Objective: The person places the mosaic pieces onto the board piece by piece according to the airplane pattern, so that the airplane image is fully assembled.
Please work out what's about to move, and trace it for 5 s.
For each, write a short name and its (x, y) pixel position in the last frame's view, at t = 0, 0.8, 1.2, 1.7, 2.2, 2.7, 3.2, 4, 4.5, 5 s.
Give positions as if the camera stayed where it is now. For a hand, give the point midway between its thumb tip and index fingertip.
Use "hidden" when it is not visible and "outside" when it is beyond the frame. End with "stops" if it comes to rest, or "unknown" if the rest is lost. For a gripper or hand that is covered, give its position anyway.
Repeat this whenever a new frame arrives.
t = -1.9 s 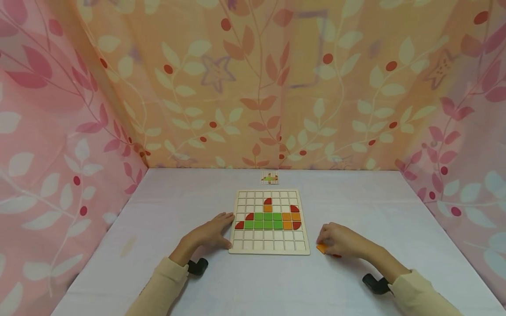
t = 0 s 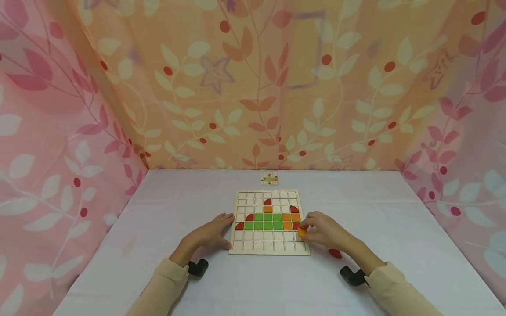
orange square mosaic tile: (302, 232) (276, 230) (270, 233) stops
right hand: (299, 236) (273, 234) (266, 236) (266, 236) (266, 237) (275, 232) (298, 234) (325, 253) (333, 255) (334, 254)

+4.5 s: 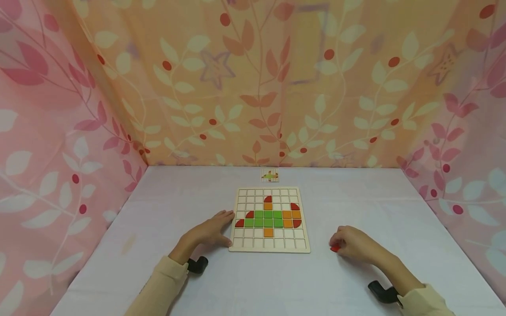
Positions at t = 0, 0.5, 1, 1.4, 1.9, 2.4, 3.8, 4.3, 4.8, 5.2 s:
red quarter-circle mosaic tile: (335, 248) (337, 247) (336, 246) (337, 246) (335, 245) (329, 239) (300, 224) (292, 227) (279, 232) (271, 239)
right hand: (334, 254) (335, 252) (336, 252) (336, 251) (334, 251) (328, 243) (299, 228) (289, 230) (276, 238) (269, 243)

